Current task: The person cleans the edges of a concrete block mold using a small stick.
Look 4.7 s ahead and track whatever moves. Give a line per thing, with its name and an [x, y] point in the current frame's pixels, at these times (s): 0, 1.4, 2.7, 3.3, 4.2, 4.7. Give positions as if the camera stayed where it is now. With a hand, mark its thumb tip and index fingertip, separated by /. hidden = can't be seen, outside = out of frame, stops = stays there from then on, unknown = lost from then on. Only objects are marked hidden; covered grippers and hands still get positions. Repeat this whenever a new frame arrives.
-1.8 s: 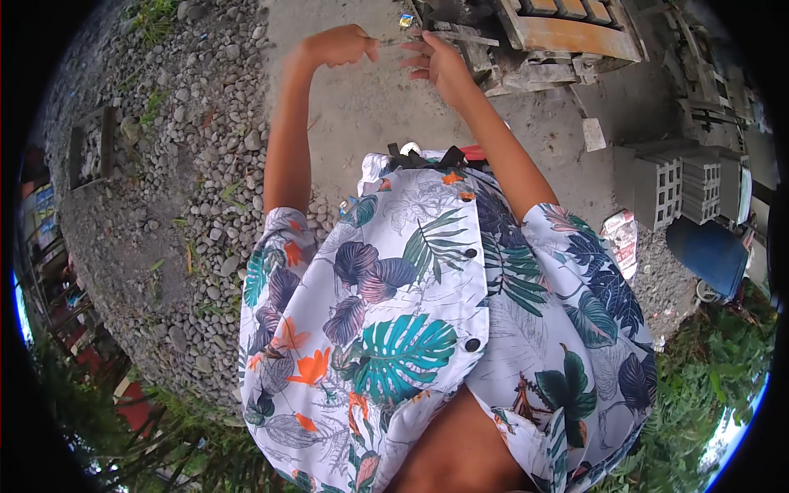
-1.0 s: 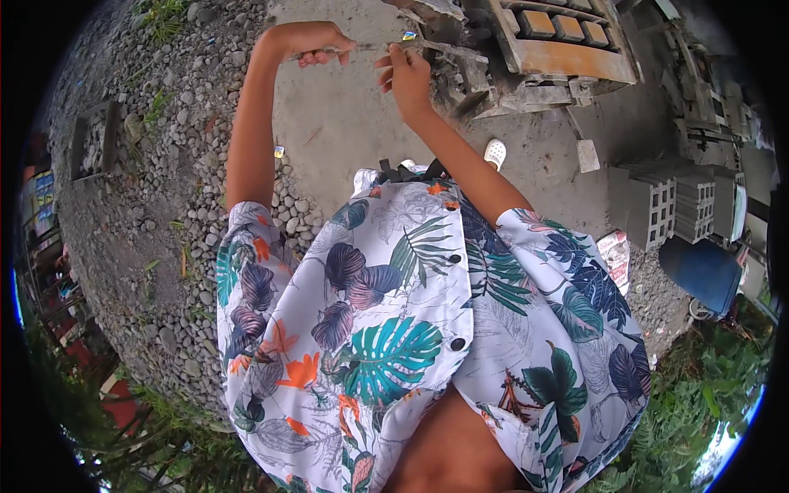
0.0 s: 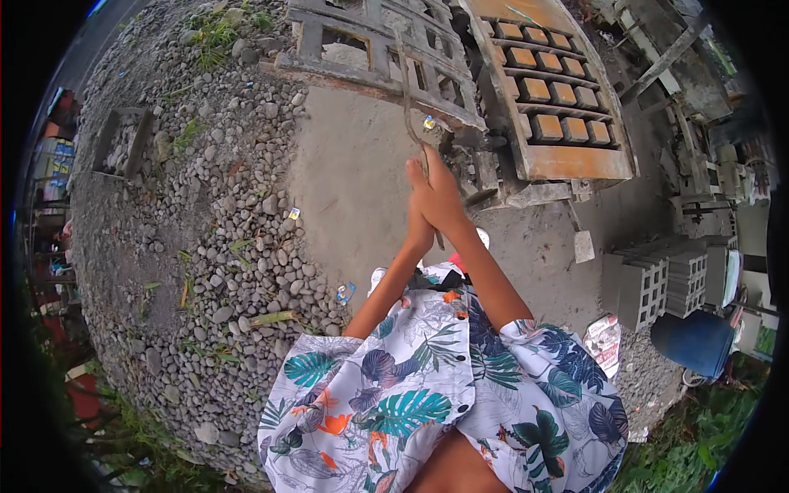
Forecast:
thin wooden stick: [408, 123] [357, 36] [366, 12] [382, 19] [370, 6] [417, 11]
left hand: [414, 181]/[433, 183] [383, 57]/[401, 68] [386, 18]/[396, 24] [390, 24]/[398, 28] [380, 11]/[386, 15] [426, 36]/[427, 38]
right hand: [417, 166]/[422, 150] [424, 95]/[420, 108] [408, 46]/[407, 78] [402, 53]/[399, 87] [404, 41]/[409, 76] [419, 58]/[410, 81]

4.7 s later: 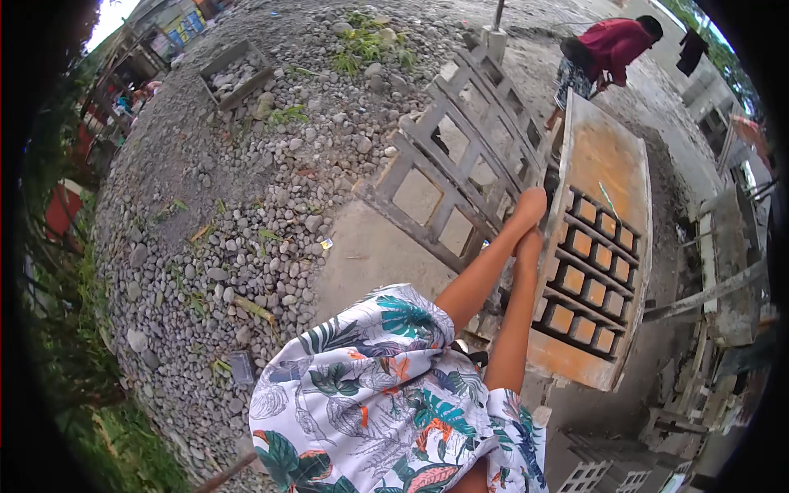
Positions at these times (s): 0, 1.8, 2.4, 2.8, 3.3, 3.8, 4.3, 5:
thin wooden stick: [540, 180] [515, 125] [534, 183] [521, 150] [533, 218] [524, 218] [535, 229] [532, 232]
left hand: [532, 199]/[531, 201] [517, 131]/[518, 135] [540, 193]/[541, 195] [519, 158]/[530, 158] [533, 222]/[541, 225] [525, 226]/[531, 230] [527, 236]/[531, 241] [525, 242]/[530, 252]
right hand: [524, 214]/[508, 225] [522, 162]/[512, 173] [534, 214]/[523, 223] [538, 197]/[524, 206] [539, 262]/[529, 272] [528, 271]/[519, 282] [520, 273]/[512, 283] [516, 283]/[510, 290]

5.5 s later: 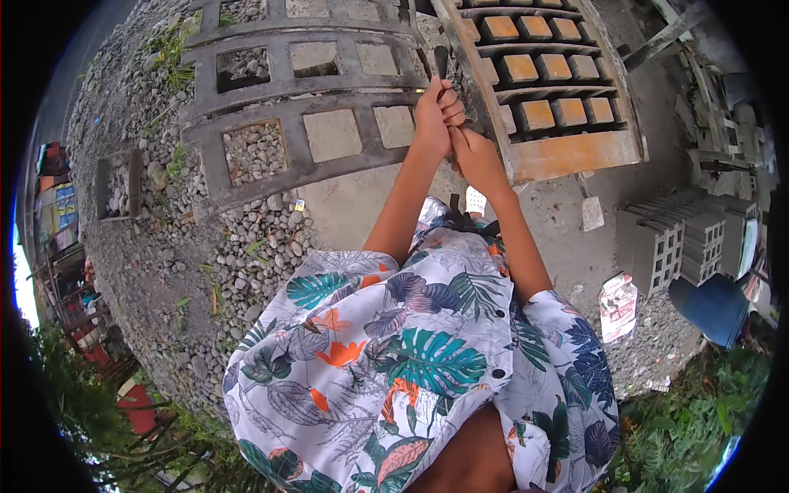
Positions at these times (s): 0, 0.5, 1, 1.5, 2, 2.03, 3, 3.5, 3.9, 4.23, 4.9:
thin wooden stick: [427, 64] [468, 93] [462, 135] [465, 146] [458, 156] [463, 153] [511, 152] [486, 159] [487, 157] [489, 157] [491, 165]
left hand: [436, 81]/[446, 91] [466, 132]/[475, 150] [490, 189]/[505, 189] [471, 194]/[487, 198] [459, 196]/[468, 202] [454, 195]/[464, 199] [484, 180]/[474, 195] [453, 188]/[446, 205] [457, 186]/[451, 204] [461, 186]/[454, 203] [455, 193]/[450, 211]
right hand: [454, 133]/[454, 148] [489, 130]/[481, 131] [478, 172]/[480, 171] [472, 185]/[470, 180] [460, 178]/[456, 181] [456, 179]/[453, 184] [499, 162]/[485, 165] [467, 172]/[454, 180] [474, 170]/[461, 176] [486, 172]/[472, 175] [475, 179]/[461, 189]

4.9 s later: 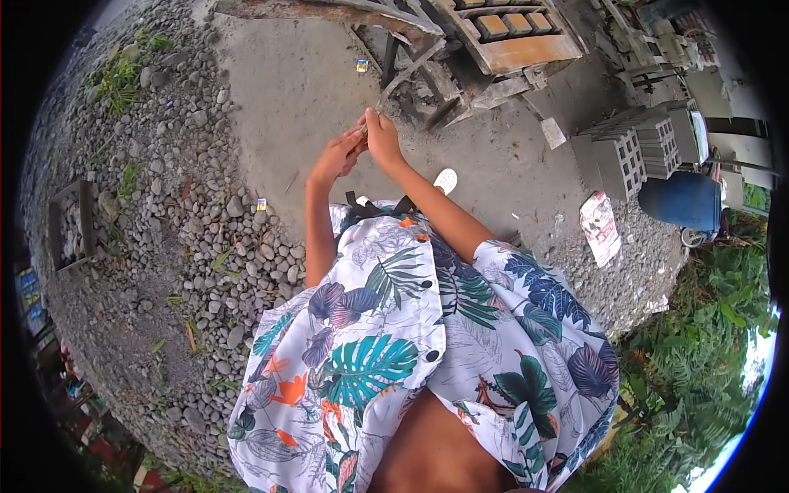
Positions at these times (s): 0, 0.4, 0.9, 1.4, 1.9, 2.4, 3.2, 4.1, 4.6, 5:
thin wooden stick: [387, 90] [380, 86] [382, 81] [315, 64] [278, 79] [287, 78] [279, 86] [287, 90] [312, 92] [312, 105]
left hand: [356, 131]/[356, 151] [352, 135]/[353, 155] [354, 130]/[356, 148] [328, 123]/[345, 136] [308, 137]/[322, 141] [327, 136]/[337, 126] [330, 147]/[335, 128] [321, 146]/[337, 134] [326, 144]/[335, 138] [321, 148]/[327, 162]
right hand: [373, 109]/[362, 124] [363, 114]/[353, 130] [367, 103]/[356, 119] [325, 97]/[313, 110] [282, 103]/[276, 118] [286, 107]/[286, 115] [276, 121]/[280, 123] [283, 127]/[280, 134] [299, 130]/[298, 140] [299, 135]/[311, 151]

